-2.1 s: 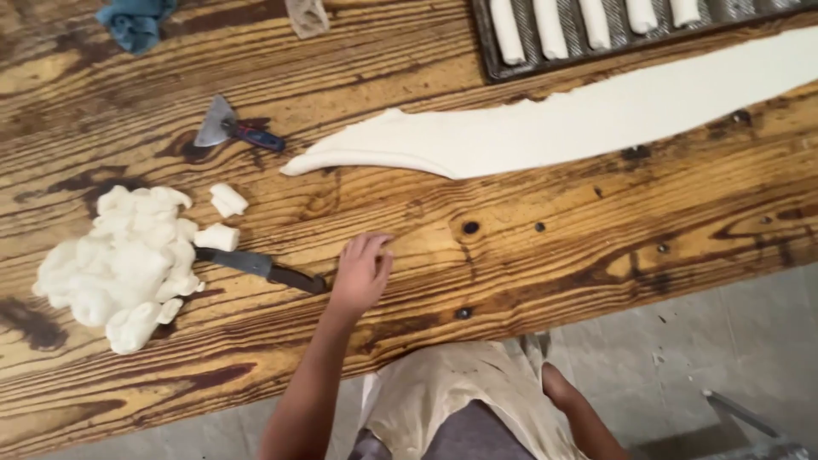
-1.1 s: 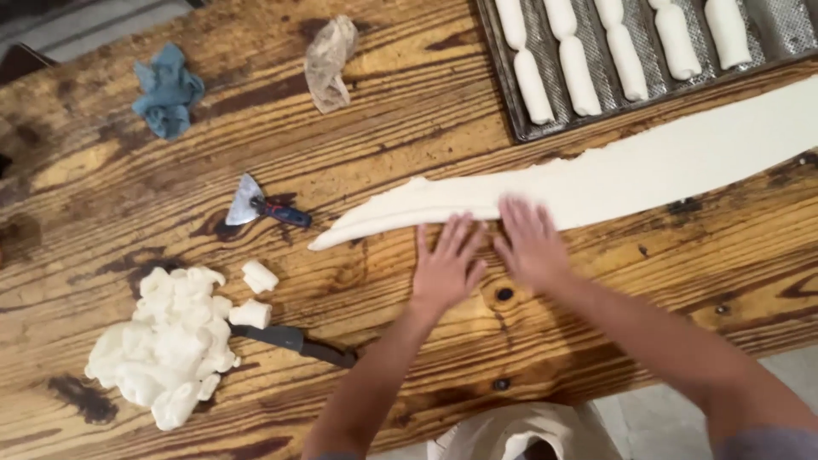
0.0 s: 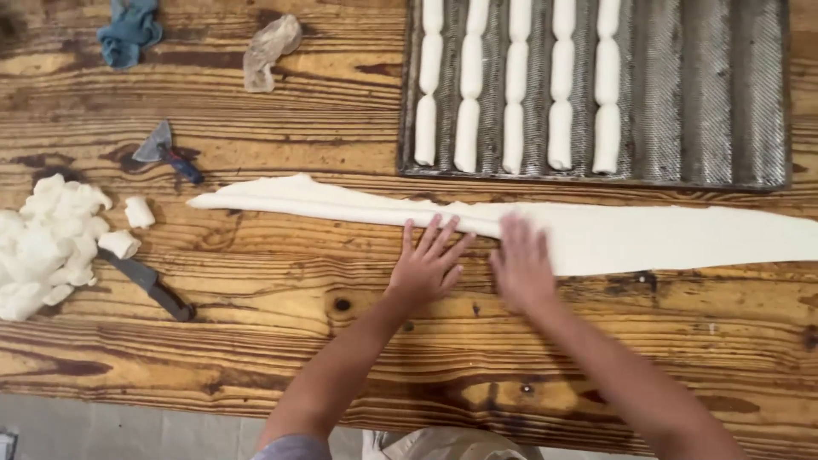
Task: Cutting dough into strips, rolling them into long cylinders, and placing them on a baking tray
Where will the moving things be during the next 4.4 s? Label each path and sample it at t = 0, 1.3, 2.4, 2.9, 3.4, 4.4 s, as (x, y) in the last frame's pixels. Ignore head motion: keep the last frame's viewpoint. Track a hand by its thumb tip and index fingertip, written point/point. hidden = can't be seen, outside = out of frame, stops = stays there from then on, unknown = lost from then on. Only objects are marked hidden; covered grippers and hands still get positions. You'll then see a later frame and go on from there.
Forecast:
long dough strip: (537, 233) (566, 222) (523, 237) (513, 216) (477, 206) (453, 212)
left hand: (463, 268)/(476, 236) (616, 264)/(636, 226) (714, 243)/(719, 199) (575, 242)/(578, 207) (262, 199)/(267, 188) (468, 178)/(502, 212)
right hand: (497, 250)/(509, 215) (643, 239)/(655, 204) (801, 206)/outside outside unknown

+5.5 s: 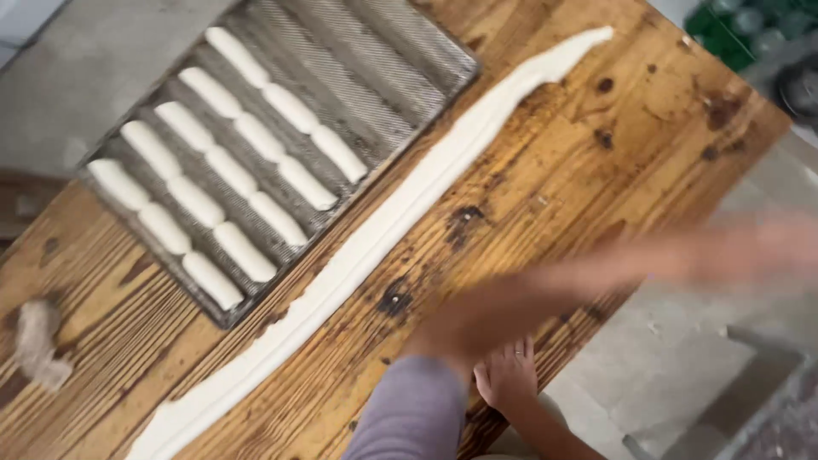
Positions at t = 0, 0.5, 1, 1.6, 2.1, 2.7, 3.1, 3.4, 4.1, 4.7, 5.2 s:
long dough strip: (364, 249) (364, 249) (364, 249) (364, 249) (364, 249) (329, 274) (361, 251) (337, 277) (334, 283) (377, 245) (366, 247)
black kitchen knife: outside outside outside (325, 428) (173, 425) outside (155, 432) (248, 355) (458, 150) outside (549, 33)
left hand: (791, 256)/outside outside outside outside (184, 457)/outside (159, 438)/outside (153, 436)/(143, 444) (159, 449)/outside (414, 242)/(389, 226) (552, 109)/(531, 79) (547, 104)/(521, 80)
right hand: (475, 356)/(492, 333) (484, 339)/(491, 315) (417, 378)/(415, 351) (339, 423)/(335, 413) (222, 398)/(182, 395) (148, 435)/(116, 456) (199, 370)/(178, 401) (304, 274)/(273, 325) (503, 101)/(470, 138) (688, 27)/(637, 2) (586, 93)/(549, 56)

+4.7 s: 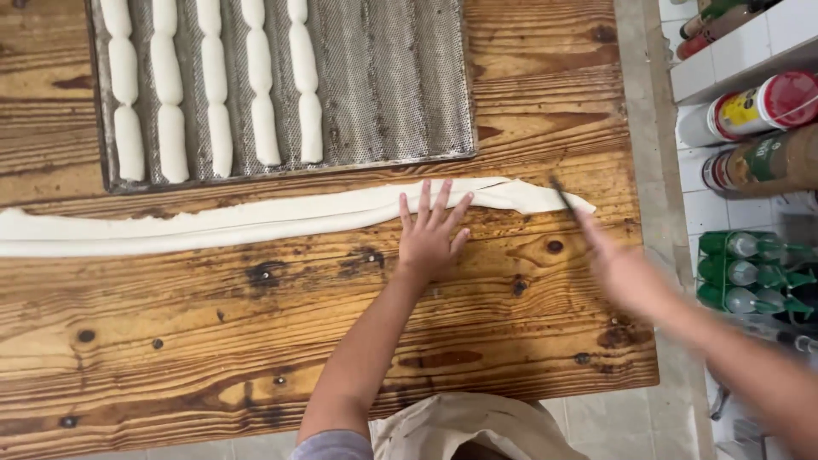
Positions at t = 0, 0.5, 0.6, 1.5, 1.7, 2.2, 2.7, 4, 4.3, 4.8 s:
long dough strip: (281, 218) (266, 214) (262, 223) (263, 216) (258, 219) (267, 213) (267, 213) (210, 234) (166, 240) (135, 243)
black kitchen knife: (566, 202) (492, 172) (492, 196) (415, 204) (409, 204) (268, 285) (245, 323) (175, 244) outside outside
left hand: (471, 228)/(473, 193) (472, 221)/(469, 186) (466, 229)/(463, 194) (336, 214)/(291, 193) (329, 221)/(287, 201) (239, 335)/(236, 318) (150, 351)/(150, 339) (77, 261)/(36, 225) outside outside
right hand: (588, 257)/(574, 206) (499, 240)/(495, 188) (508, 266)/(495, 212) (429, 218)/(422, 200) (425, 217)/(418, 197) (267, 307)/(273, 260) (235, 345)/(237, 286) (184, 265)/(182, 248) outside outside

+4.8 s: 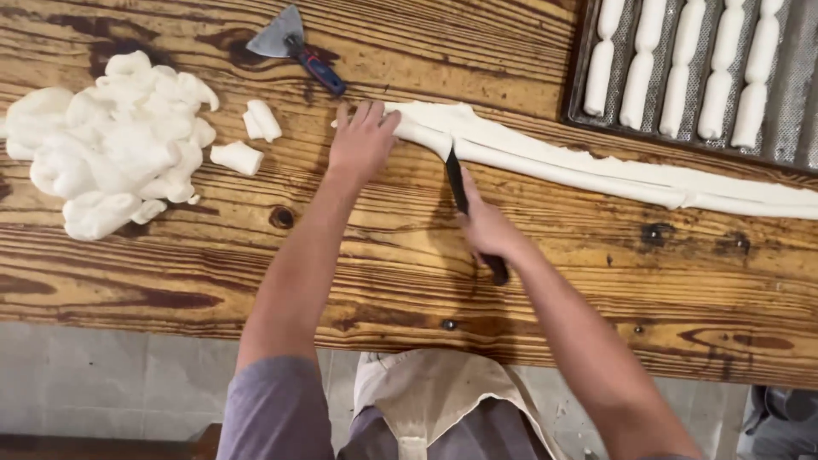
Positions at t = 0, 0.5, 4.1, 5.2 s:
long dough strip: (594, 174) (505, 164) stops
black kitchen knife: (463, 204) (493, 271) (504, 276) (504, 276)
short tapered dough scrap: (412, 133) (296, 216) hidden hidden
left hand: (395, 146)/(393, 120) (317, 188)/(320, 183) (8, 312)/outside (482, 277)/(462, 262)
right hand: (451, 225)/(457, 175) (498, 301)/(499, 271) unknown

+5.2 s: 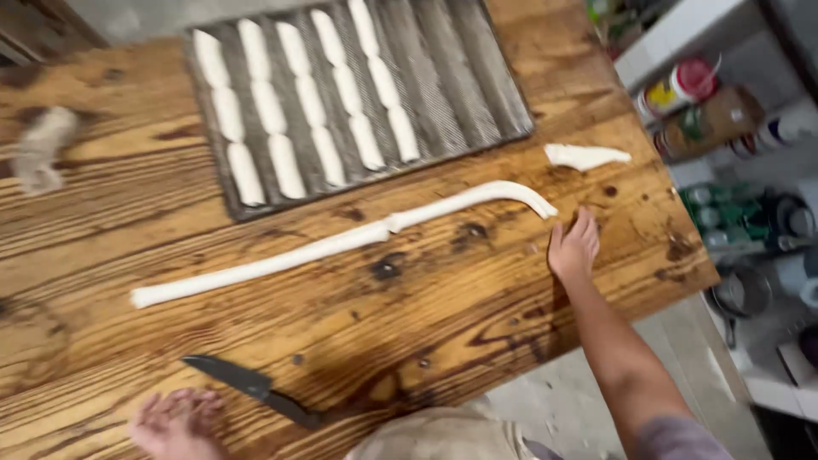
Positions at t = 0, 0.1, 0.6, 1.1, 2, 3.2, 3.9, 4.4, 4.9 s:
long dough strip: (262, 267) (262, 267) (262, 267) (262, 267) (262, 267) (287, 285) (281, 362) (290, 336) (276, 323)
black kitchen knife: (256, 387) (256, 387) (256, 387) (256, 387) (285, 355) (498, 271) stops
pointed dough end piece: (585, 157) (585, 157) (585, 153) (570, 190) hidden hidden hidden hidden hidden
left hand: (191, 403)/(155, 401) (243, 384)/(222, 380) (287, 372)/(286, 362) (315, 373)/(319, 352) (50, 420)/(64, 401) (174, 323)/(169, 321) (124, 355)/(93, 345) (288, 350)/(269, 304) (204, 323)/(168, 291)
right hand: (559, 227)/(580, 210) (587, 198)/(604, 180) (558, 159)/(546, 138) (610, 161)/(611, 149) (319, 376)/(303, 358) (350, 271)/(360, 274) (359, 281)/(375, 254) (268, 340)/(272, 301) (306, 292)/(317, 252)

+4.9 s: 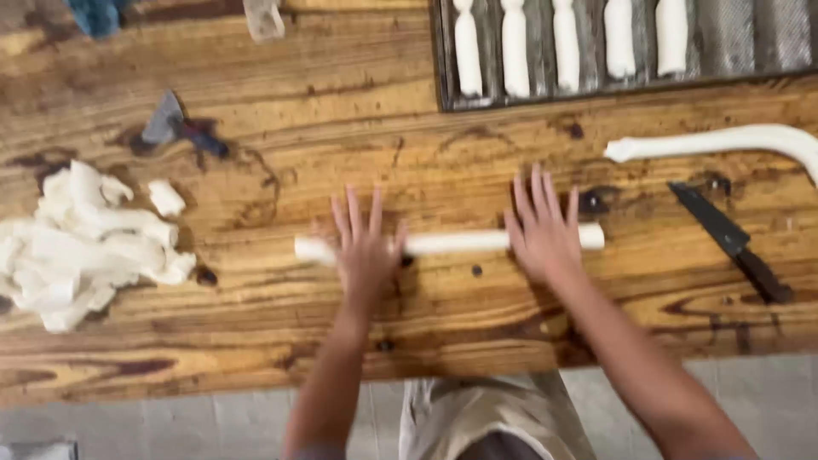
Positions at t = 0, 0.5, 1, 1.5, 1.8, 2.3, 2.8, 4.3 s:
long dough strip: (450, 241) (444, 237) (435, 223) (451, 294) (449, 342) (446, 244) (443, 287) (440, 246)
left hand: (402, 226)/(375, 187) (331, 213)/(291, 188) (281, 190)/(243, 169) (398, 322)/(392, 289) (429, 377)/(443, 353) (412, 204)/(424, 180) (424, 293)/(429, 258) (410, 249)/(397, 206)
right hand: (506, 218)/(523, 177) (547, 195)/(585, 158) (565, 157)/(608, 118) (525, 318)/(530, 284) (500, 369)/(491, 332) (480, 188)/(473, 160) (489, 268)/(471, 240) (492, 230)/(494, 189)

